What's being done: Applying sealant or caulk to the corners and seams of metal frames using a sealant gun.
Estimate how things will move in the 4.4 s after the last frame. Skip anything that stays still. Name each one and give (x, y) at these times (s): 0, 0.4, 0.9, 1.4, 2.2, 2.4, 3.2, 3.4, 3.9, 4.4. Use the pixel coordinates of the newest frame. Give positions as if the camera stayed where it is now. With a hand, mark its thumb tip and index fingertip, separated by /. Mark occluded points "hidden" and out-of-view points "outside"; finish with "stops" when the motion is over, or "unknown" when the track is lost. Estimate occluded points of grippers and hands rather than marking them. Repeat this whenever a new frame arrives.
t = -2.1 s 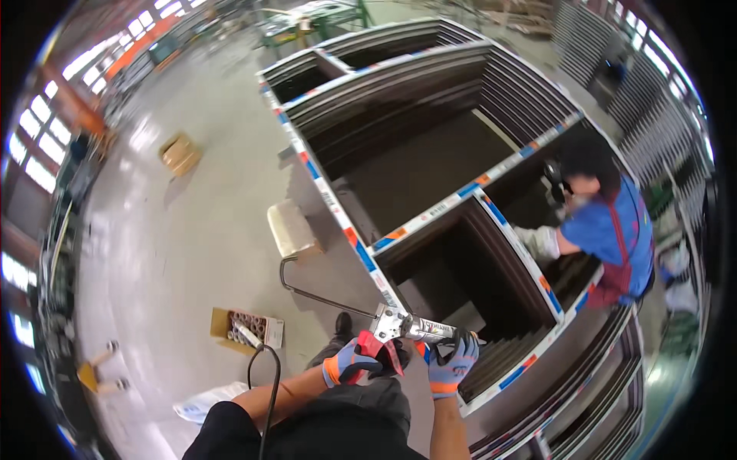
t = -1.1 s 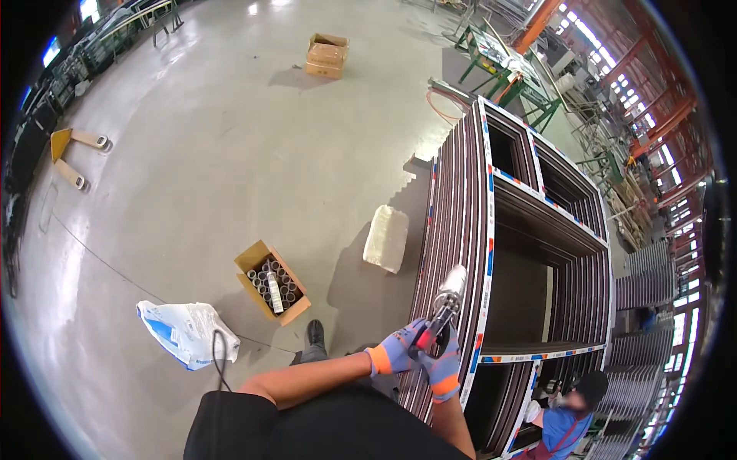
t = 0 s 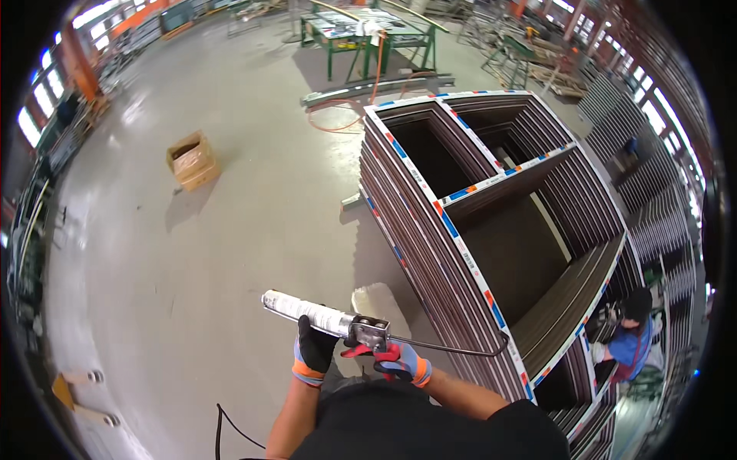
caulking gun with red handle and white cartridge: (343, 325) (256, 285) (244, 287) (269, 263) (370, 145) (401, 136) (425, 142) (423, 145) (416, 144) (415, 143)
left hand: (298, 317)/(323, 307) (228, 272)/(246, 268) (217, 275)/(234, 273) (244, 245)/(260, 245) (350, 119)/(362, 128) (384, 114)/(390, 124) (403, 110)/(399, 109) (403, 106)/(401, 106) stops
right hand: (378, 363)/(364, 351) (277, 321)/(266, 306) (267, 319)/(259, 305) (288, 301)/(286, 292) (367, 169)/(367, 161) (393, 167)/(396, 165) (437, 146)/(432, 150) (435, 148)/(428, 151) (430, 152)/(423, 148) (429, 151)/(423, 149)

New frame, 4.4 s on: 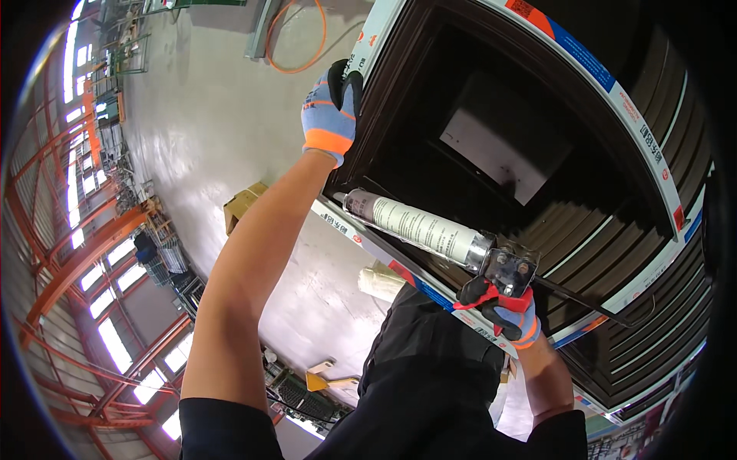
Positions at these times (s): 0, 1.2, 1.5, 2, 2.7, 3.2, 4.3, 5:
caulking gun with red handle and white cartridge: (458, 244) (463, 250) (465, 242) (496, 245) (474, 221) (471, 217) (471, 220) (478, 235)
right hand: (490, 313)/(482, 270) (490, 315)/(488, 273) (493, 314)/(488, 275) (522, 322)/(519, 272) (512, 279)/(494, 247) (504, 272)/(493, 239) (508, 275)/(498, 245) (511, 307)/(502, 259)

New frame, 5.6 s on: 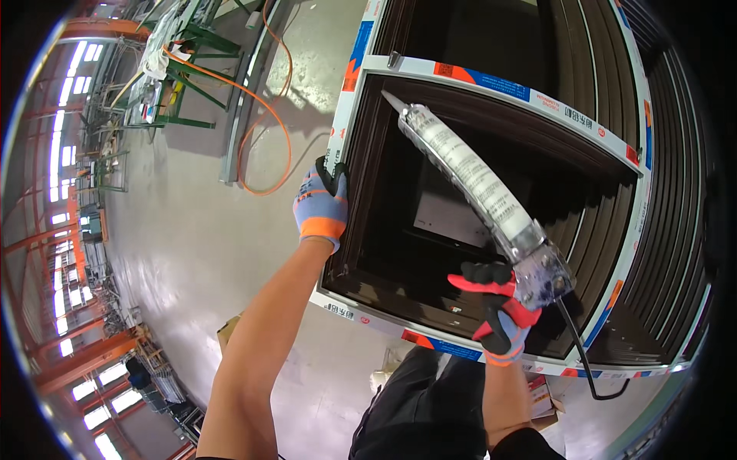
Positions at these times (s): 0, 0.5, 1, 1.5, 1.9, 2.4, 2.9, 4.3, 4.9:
caulking gun with red handle and white cartridge: (511, 224) (482, 196) (471, 202) (470, 203) (477, 208) (481, 208) (481, 224) (464, 209) (466, 205)
right hand: (488, 310)/(497, 278) (459, 280)/(465, 245) (446, 285)/(449, 254) (451, 286)/(452, 257) (451, 289)/(462, 261) (459, 294)/(469, 270) (458, 304)/(472, 259) (433, 275)/(438, 251) (434, 272)/(441, 250)

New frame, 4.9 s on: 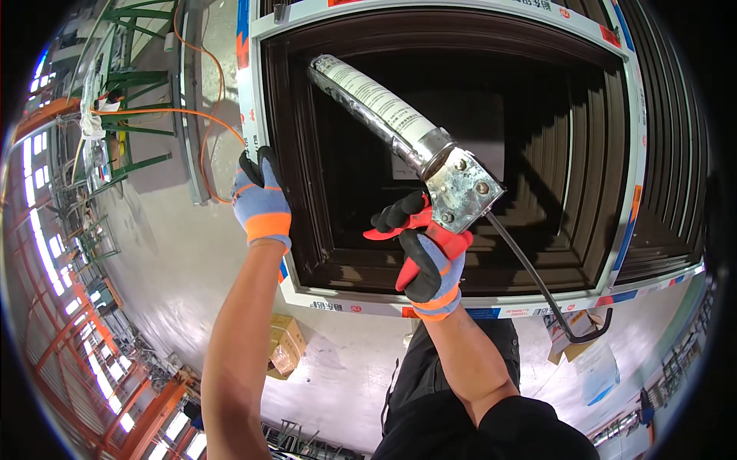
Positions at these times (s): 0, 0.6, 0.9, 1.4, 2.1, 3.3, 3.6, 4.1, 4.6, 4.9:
caulking gun with red handle and white cartridge: (421, 143) (431, 147) (460, 155) (585, 263) (615, 274) (575, 199) (581, 196) (581, 192) (575, 188) (572, 190)
left hand: (264, 157)/(255, 158) (263, 159)/(253, 162) (269, 155)/(254, 157) (267, 148)/(251, 151) (270, 149)/(254, 149) (265, 100)/(239, 105) (264, 103)/(239, 106) stops
right hand: (408, 237)/(408, 208) (419, 245)/(415, 217) (463, 269)/(446, 238) (544, 353)/(552, 325) (555, 357)/(570, 333) (544, 271)/(573, 247) (551, 263)/(579, 239) (550, 258)/(577, 234) (543, 256)/(570, 235) (541, 257)/(568, 237)

